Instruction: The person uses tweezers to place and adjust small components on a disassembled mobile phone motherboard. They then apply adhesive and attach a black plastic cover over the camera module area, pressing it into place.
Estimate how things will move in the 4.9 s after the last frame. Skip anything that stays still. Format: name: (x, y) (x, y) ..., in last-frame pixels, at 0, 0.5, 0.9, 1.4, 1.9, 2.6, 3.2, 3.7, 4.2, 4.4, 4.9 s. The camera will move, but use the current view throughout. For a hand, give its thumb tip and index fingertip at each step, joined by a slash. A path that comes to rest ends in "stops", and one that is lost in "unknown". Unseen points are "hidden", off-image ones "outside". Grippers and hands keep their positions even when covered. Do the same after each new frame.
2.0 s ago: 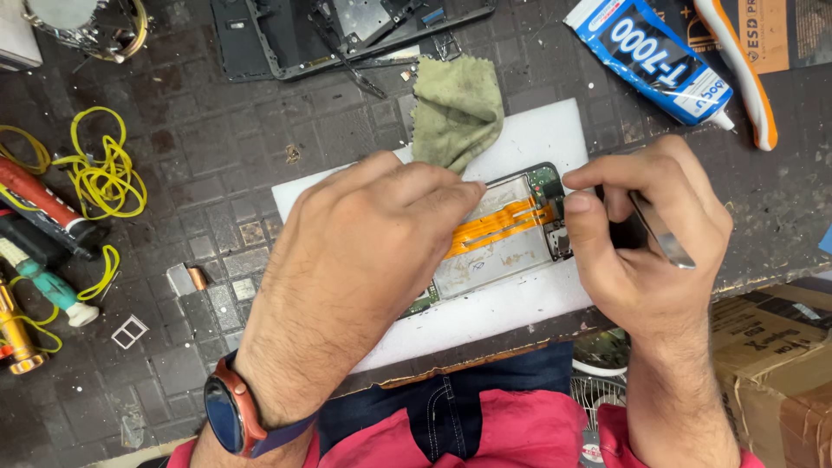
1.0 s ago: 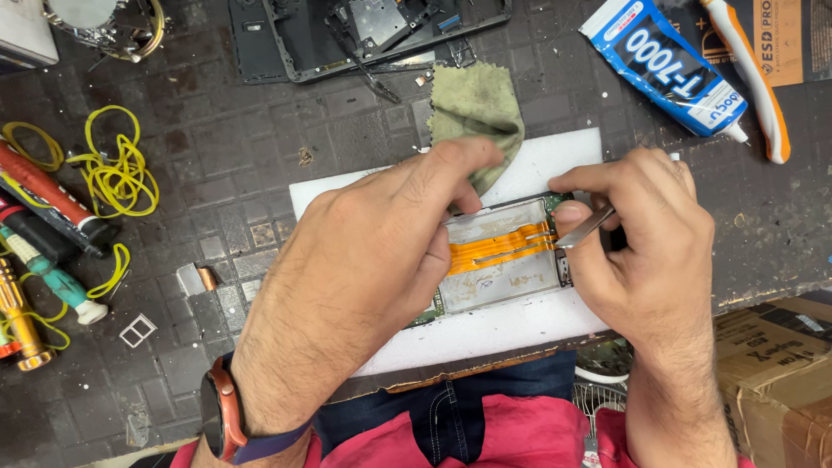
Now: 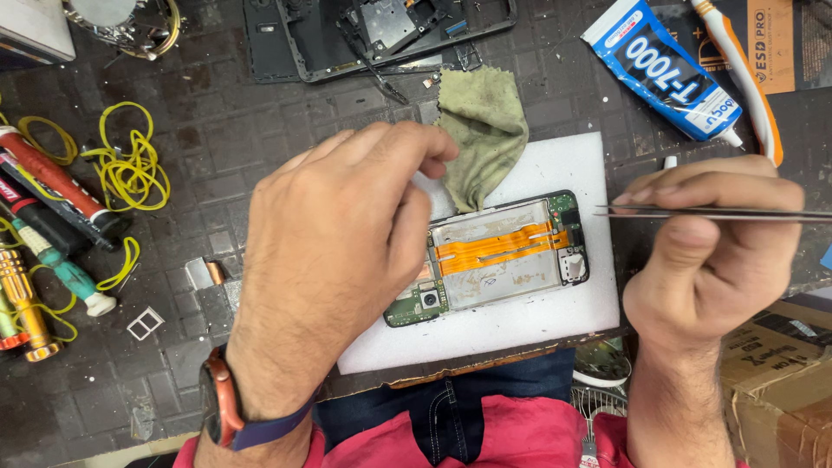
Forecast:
metal tweezers: (722, 213) (730, 216) hidden hidden hidden hidden (802, 193) (804, 193) (759, 246) (759, 293) (695, 353)
green cloth: (482, 130) (475, 135) (468, 154) (797, 189) (825, 131) (812, 131) stops
thin black antenna cable: (385, 86) (385, 86) (385, 86) (385, 86) (385, 86) (385, 86) (396, 94) (467, 186) (567, 316) (554, 318) hidden
left hand: (408, 184)/(435, 158) (451, 185)/(453, 169) (468, 186)/(464, 168) (508, 262)/(505, 240) (344, 223)/(309, 212) outside (386, 120)/(392, 92) (425, 131)/(408, 110) (518, 434)/(518, 405) (508, 434)/(510, 409) outside
right hand: (679, 227)/(683, 196) (687, 232)/(679, 203) (657, 240)/(683, 206) (776, 189)/(768, 189) (803, 200)/(794, 221) outside/(830, 225) (817, 202)/(792, 198) (791, 197)/(790, 194) (736, 274)/(746, 247) (739, 325)/(723, 285) (600, 403)/(597, 362)

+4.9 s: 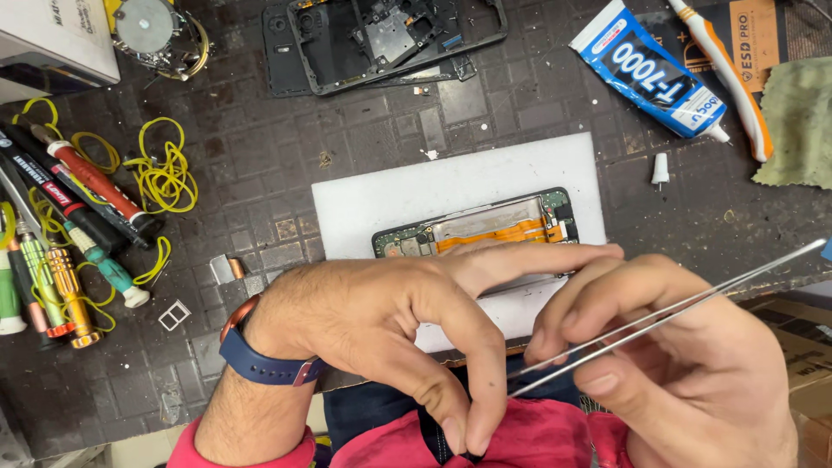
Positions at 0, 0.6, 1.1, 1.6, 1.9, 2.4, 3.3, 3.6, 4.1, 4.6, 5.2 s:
metal tweezers: (670, 316) (664, 315) (670, 308) (673, 369) (640, 397) (618, 376) (627, 385) (634, 361) (583, 216) (516, 196) (515, 195)
thin black antenna cable: hidden hidden (454, 359) (467, 388) (479, 397) (479, 397) (473, 407) (484, 397) (482, 244) (437, 213) (423, 212)
left hand: (444, 458)/(441, 438) (435, 453)/(446, 440) (430, 401)/(473, 350) (454, 429)/(476, 308) (441, 433)/(481, 327) (440, 441)/(468, 340) (440, 441)/(468, 344) (443, 435)/(476, 332) (407, 227)/(429, 181) (418, 216)/(422, 201) (432, 224)/(425, 213)
right hand: (584, 364)/(582, 330) (585, 366)/(593, 348) (648, 305)/(673, 313) (678, 338)/(695, 320) (630, 409)/(619, 391) (555, 406)/(572, 380) (560, 425)/(569, 419) (564, 397)/(579, 375) (509, 222)/(521, 212) (479, 204)/(480, 191) (471, 199)/(471, 185)

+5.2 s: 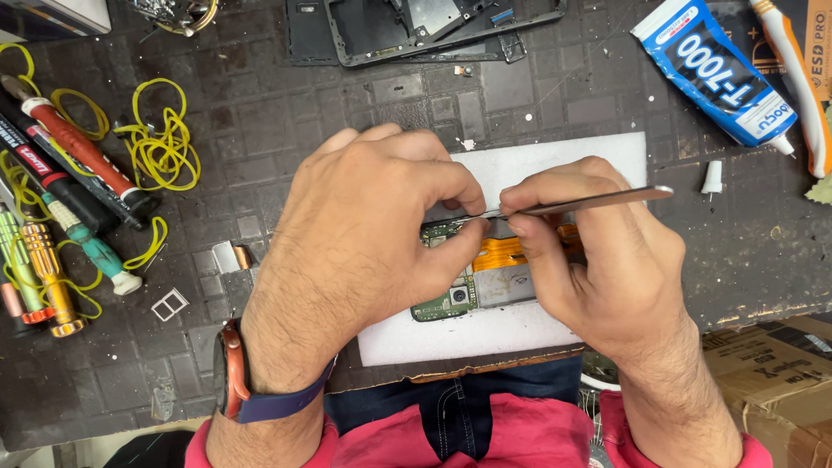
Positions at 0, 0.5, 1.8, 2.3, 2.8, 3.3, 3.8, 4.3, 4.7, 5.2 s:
metal tweezers: (572, 204) (655, 228) (661, 188) (701, 181) (718, 172) (712, 172) (707, 181) (708, 186) (703, 180) (699, 183)
thin black antenna cable: (471, 218) (508, 221) (517, 207) (528, 206) (537, 208) (536, 208) (533, 208) (531, 209) (531, 208) (541, 208)
left hand: (470, 227)/(462, 214) (468, 218)/(458, 218) (470, 221)/(463, 218) (475, 222)/(479, 208) (479, 224)/(484, 207) (477, 220)/(479, 207) (474, 222)/(479, 208) (475, 221)/(477, 208) (479, 225)/(478, 208) (510, 219)/(491, 206)
right hand: (517, 202)/(524, 190) (546, 199)/(565, 193) (570, 190)/(590, 186) (656, 177)/(679, 172) (641, 176)/(673, 161) (633, 176)/(663, 162) (636, 178)/(667, 180) (637, 183)/(672, 191) (634, 178)/(667, 173) (629, 183)/(658, 169)

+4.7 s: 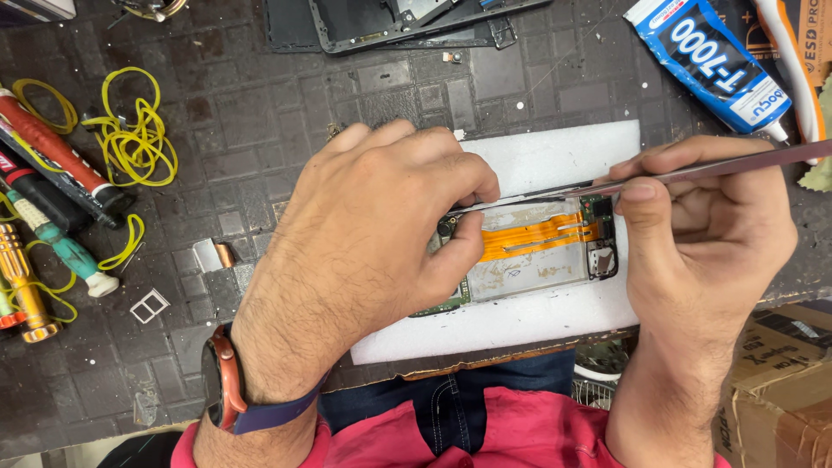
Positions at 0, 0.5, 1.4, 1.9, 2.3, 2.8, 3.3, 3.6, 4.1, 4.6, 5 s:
metal tweezers: (702, 170) (698, 174) (697, 183) (703, 209) (664, 223) (688, 180) (683, 184) (682, 188) (690, 197) (693, 190) (683, 184)
thin black antenna cable: (526, 202) (536, 201) (542, 200) (543, 202) (539, 205) (539, 198) (538, 201) (539, 202) (545, 208) (545, 199) (542, 200)
left hand: (473, 220)/(471, 203) (505, 214)/(485, 200) (508, 205)/(493, 198) (510, 206)/(485, 200) (513, 204)/(487, 198) (509, 207)/(488, 203) (508, 208)/(487, 201) (508, 208)/(487, 202) (522, 211)/(505, 197) stops
right hand: (632, 169)/(665, 164) (627, 174)/(656, 159) (628, 183)/(661, 185) (631, 190)/(674, 201) (595, 204)/(624, 202) (635, 170)/(671, 168) (616, 180)/(649, 168) (615, 181)/(650, 180) (618, 186)/(658, 195) (635, 174)/(679, 179) (624, 176)/(661, 177)

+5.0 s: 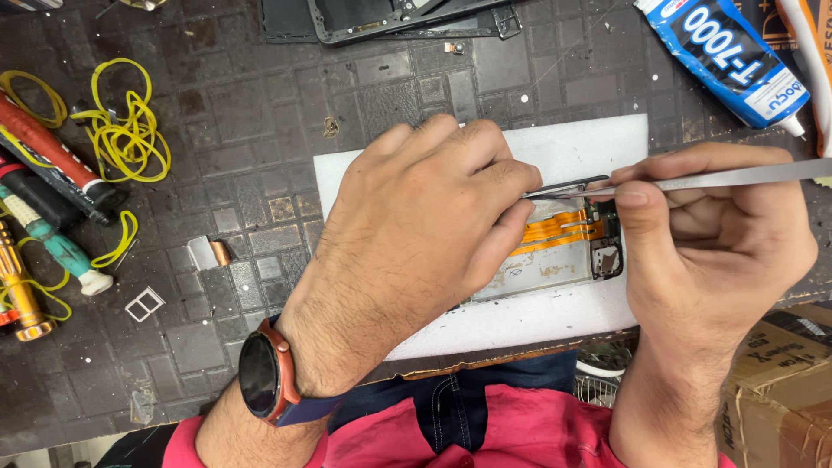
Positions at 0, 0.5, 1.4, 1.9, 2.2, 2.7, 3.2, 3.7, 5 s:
metal tweezers: (695, 182) (698, 193) (708, 203) (707, 229) (695, 227) (696, 226) (706, 212) (705, 208) (698, 201)
thin black antenna cable: (549, 198) (547, 205) (556, 203) (556, 210) (555, 205) (555, 194) (559, 189) (559, 191) (527, 195)
left hand: (523, 211)/(517, 194) (524, 218)/(517, 200) (529, 205)/(508, 199) (527, 204)/(502, 199) (527, 203)/(504, 197) (531, 209)/(512, 196) (533, 204)/(507, 198) (494, 214)/(514, 190) (474, 216)/(471, 208)
right hand: (634, 173)/(672, 175) (616, 191)/(658, 176) (620, 190)/(658, 187) (623, 196)/(674, 200) (605, 202)/(641, 200) (608, 190)/(642, 201) (620, 186)/(666, 185) stops

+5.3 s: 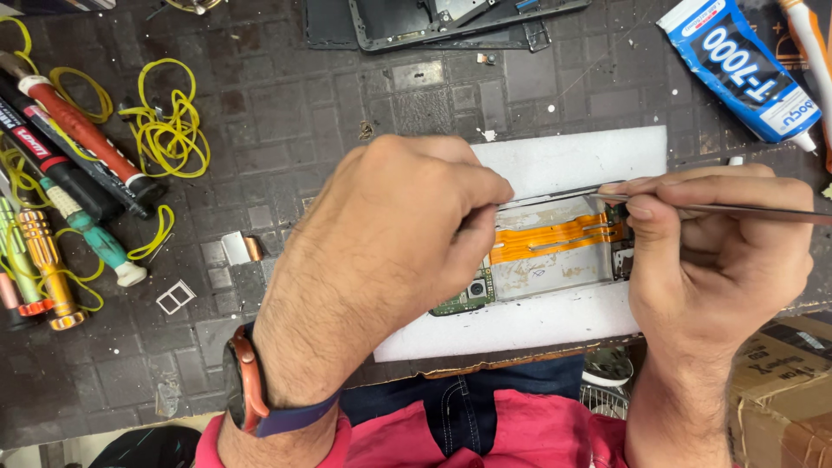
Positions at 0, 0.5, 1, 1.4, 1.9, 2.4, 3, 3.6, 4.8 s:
metal tweezers: (715, 208) (710, 206) (712, 207) (719, 202) (761, 208) (765, 213) (792, 203) outside (727, 294)
thin black antenna cable: (549, 200) (549, 200) (573, 190) (551, 194) (573, 200) (591, 193) (562, 215) stops
left hand: (481, 209)/(492, 204) (485, 213)/(475, 212) (477, 213)/(514, 197) (477, 195)/(489, 198) (511, 208)/(502, 209) (552, 203)/(531, 189) (628, 236)/(555, 171) unknown
right hand: (644, 191)/(692, 195) (635, 192)/(685, 198) (640, 188)/(690, 195) (640, 185)/(691, 189) (651, 183)/(694, 187) (650, 188)/(692, 192) (773, 199)/(773, 192) (829, 176)/outside (718, 305)/(717, 298)

